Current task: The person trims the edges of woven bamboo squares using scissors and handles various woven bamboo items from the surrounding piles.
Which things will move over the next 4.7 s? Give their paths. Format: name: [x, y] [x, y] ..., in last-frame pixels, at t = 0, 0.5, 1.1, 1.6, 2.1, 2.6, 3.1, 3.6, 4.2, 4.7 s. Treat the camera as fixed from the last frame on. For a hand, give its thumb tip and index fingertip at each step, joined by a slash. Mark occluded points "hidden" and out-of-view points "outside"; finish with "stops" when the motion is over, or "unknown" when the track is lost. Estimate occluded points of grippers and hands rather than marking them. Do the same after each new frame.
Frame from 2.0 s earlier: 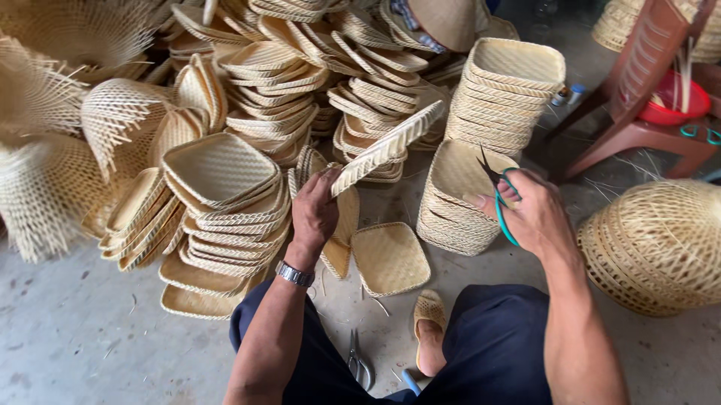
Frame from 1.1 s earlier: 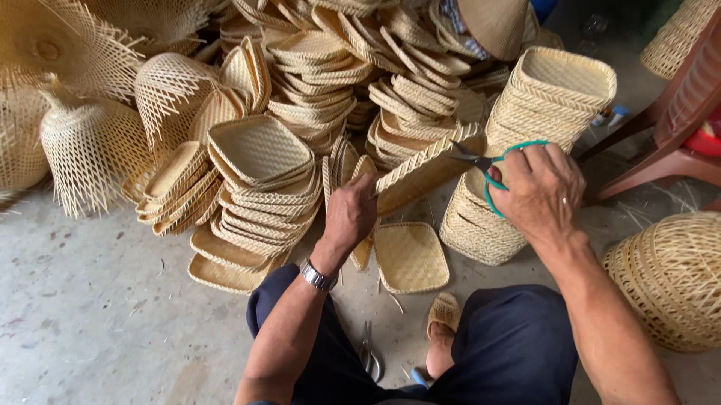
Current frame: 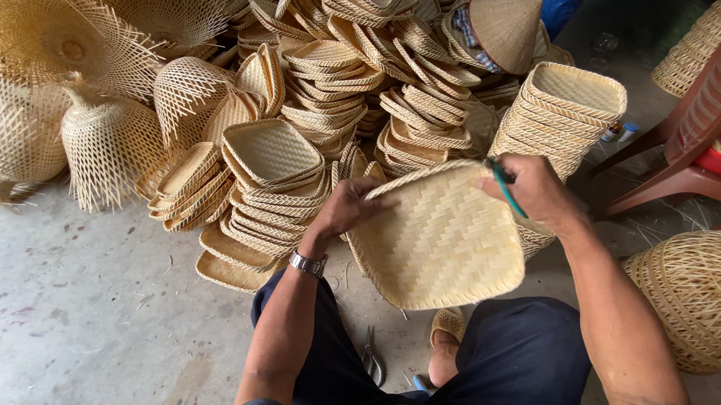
square woven bamboo tray: [437, 236] [470, 146] [454, 168] [473, 143] [476, 138] [455, 138] [432, 131] [505, 154] [525, 191] [520, 196]
green-handled scissors: [504, 185] [572, 171] [565, 177] [575, 177] [573, 182] [561, 182] [527, 198] [569, 213] [566, 233] [558, 235]
left hand: [388, 201]/[391, 187] [382, 182]/[405, 179] [363, 168]/[375, 161] [369, 173]/[381, 156] [361, 170]/[373, 155] [349, 165]/[362, 152] [340, 166]/[357, 154] [381, 179]/[393, 172] [373, 188]/[381, 185] [378, 199]/[384, 201]
right hand: [478, 186]/[500, 193] [556, 150]/[553, 149] [536, 177]/[536, 175] [550, 168]/[547, 166] [547, 175]/[549, 175] [539, 171]/[533, 182] [500, 192]/[506, 193] [560, 200]/[567, 212] [557, 225]/[567, 233] [551, 227]/[561, 235]

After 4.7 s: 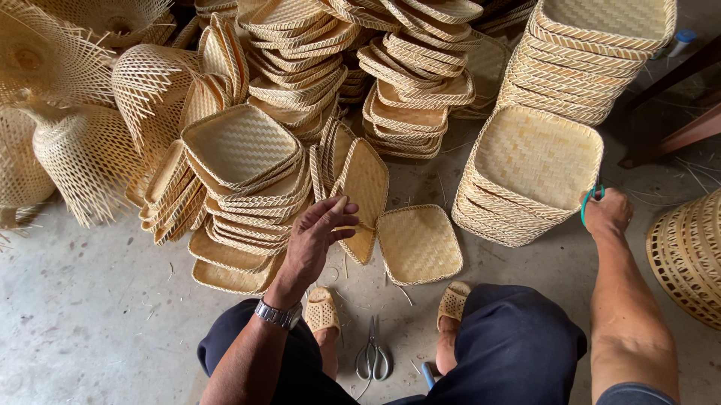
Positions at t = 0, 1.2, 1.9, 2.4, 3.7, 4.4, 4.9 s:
square woven bamboo tray: [419, 244] [416, 241] [419, 246] [421, 249] [409, 183] [425, 116] [388, 179]
green-handled scissors: [589, 199] [518, 202] [492, 147] [494, 146] [508, 161] [520, 156] [490, 172]
left hand: [337, 205]/[350, 202] [416, 274]/[410, 269] [407, 286]/[397, 286] [401, 282]/[394, 284] [356, 209]/[362, 207] [324, 188]/[336, 180] [349, 182]/[326, 154]
right hand: [579, 190]/[593, 198] [517, 210]/[537, 194] [515, 143]/[518, 150] [503, 149]/[517, 156] [489, 152]/[514, 155] [491, 154]/[493, 140] [461, 178]/[473, 185]

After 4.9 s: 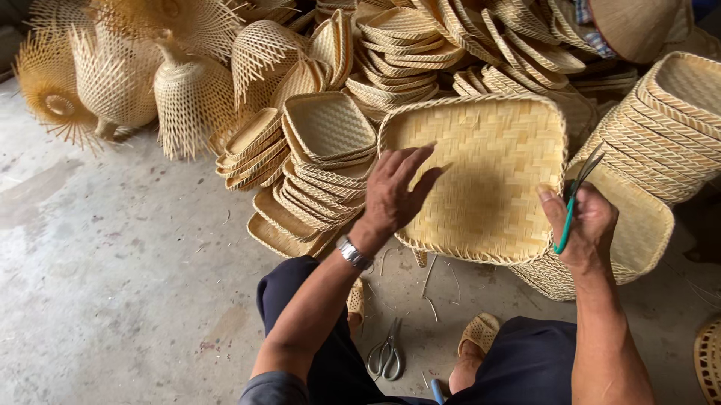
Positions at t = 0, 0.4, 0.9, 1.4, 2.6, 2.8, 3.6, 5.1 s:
square woven bamboo tray: [473, 180] [440, 205] [433, 209] [457, 202] [528, 152] [535, 153] [500, 141] [457, 228]
green-handled scissors: [573, 197] [537, 213] [516, 217] [548, 211] [479, 191] [475, 189] [571, 168] [590, 208]
left hand: [442, 171]/[433, 140] [423, 151]/[416, 134] [412, 153]/[408, 148] [349, 128]/[350, 126] [435, 176]/[444, 164] [444, 176]/[454, 163] [414, 159]/[425, 151] [417, 141]/[435, 134]
right hand: [544, 195]/[551, 206] [507, 216]/[520, 223] [498, 214]/[506, 226] [527, 207]/[537, 219] [490, 200]/[501, 206] [487, 194]/[499, 201] [544, 169]/[583, 176] [561, 203]/[574, 202]

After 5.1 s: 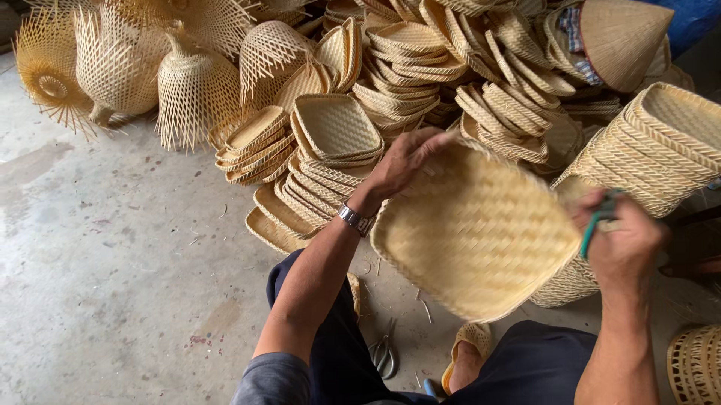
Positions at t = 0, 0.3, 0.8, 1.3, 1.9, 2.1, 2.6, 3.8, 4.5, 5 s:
square woven bamboo tray: [473, 228] [522, 150] [550, 161] [545, 153] [539, 148] [515, 136] [491, 167] [522, 168] [520, 162] [515, 161]
green-handled scissors: [599, 216] [503, 235] [452, 216] [453, 221] [452, 214] [479, 207] [612, 203] [468, 211] [510, 193] [468, 213]
left hand: [442, 142]/[456, 138] [405, 130]/[419, 137] [422, 147]/[440, 144] [420, 149]/[436, 147] [419, 151]/[436, 151] [394, 140]/[411, 147] [382, 130]/[393, 128] [430, 154]/[430, 146] [426, 153]/[425, 158] [424, 152]/[426, 153]
right hand: [572, 210]/[585, 210] [483, 236]/[506, 235] [449, 223]/[465, 233] [447, 228]/[463, 242] [450, 214]/[460, 225] [463, 213]/[485, 225] [584, 198]/[590, 212] [471, 209]/[477, 223] [493, 196]/[492, 202] [471, 223]/[480, 234]

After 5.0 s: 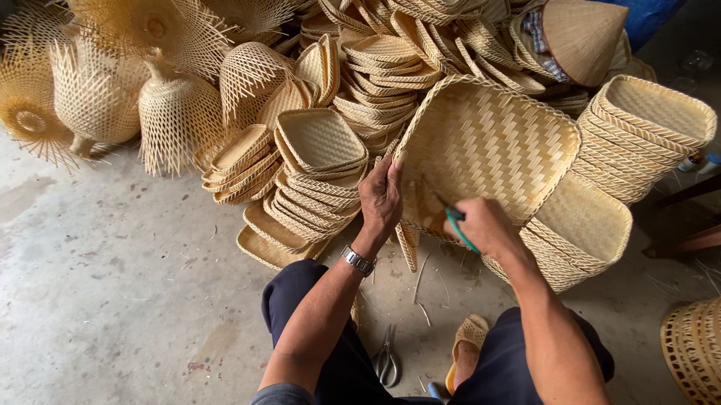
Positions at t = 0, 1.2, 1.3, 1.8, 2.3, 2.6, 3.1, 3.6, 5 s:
square woven bamboo tray: [487, 160] [484, 156] [485, 157] [476, 160] [481, 157] [477, 157] [481, 153] [467, 143] [435, 122]
green-handled scissors: [451, 214] [485, 208] [477, 211] [523, 196] [442, 232] [596, 195] [588, 186] [558, 206] [525, 226]
left hand: [401, 159]/[402, 160] [394, 154]/[393, 157] [393, 154]/[392, 152] [390, 154]/[390, 161] [387, 155]/[389, 148] [374, 152]/[384, 162] [374, 155]/[388, 162] [386, 163]/[388, 148] [361, 155]/[359, 142]
right hand: [455, 223]/[464, 233] [474, 218]/[483, 230] [473, 221]/[481, 229] [504, 194]/[505, 202] [445, 234]/[456, 238] [572, 179]/[563, 191] [558, 180]/[557, 188] [540, 204]/[560, 219] [498, 227]/[521, 244]

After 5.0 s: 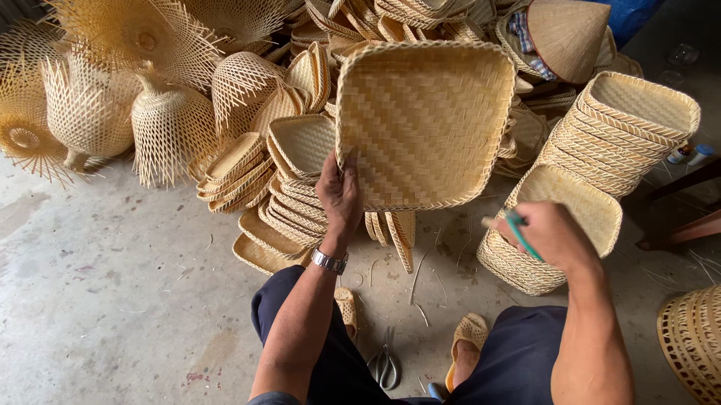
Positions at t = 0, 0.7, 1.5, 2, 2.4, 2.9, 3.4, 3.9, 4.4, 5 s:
square woven bamboo tray: [424, 126] [433, 126] [433, 113] [430, 116] [440, 116] [452, 118] [457, 120] [442, 146] [451, 222] [468, 167]
green-handled scissors: [515, 225] [498, 192] [451, 220] [559, 179] [541, 182] [433, 233] [486, 213] [541, 200] [533, 194] [557, 190]
left hand: [352, 160]/[351, 147] [353, 169]/[346, 149] [351, 168]/[345, 151] [349, 158]/[348, 143] [360, 160]/[356, 143] [375, 172]/[363, 162] [373, 168]/[362, 159] [361, 164]/[362, 148] [382, 178]/[386, 158] [383, 175]/[388, 159]
right hand: [489, 227]/[512, 243] [481, 196]/[501, 217] [441, 230]/[470, 239] [525, 181]/[538, 180] [516, 180]/[533, 192] [417, 241]/[438, 256] [467, 227]/[476, 238] [520, 195]/[524, 199] [515, 196]/[532, 207] [532, 184]/[536, 201]

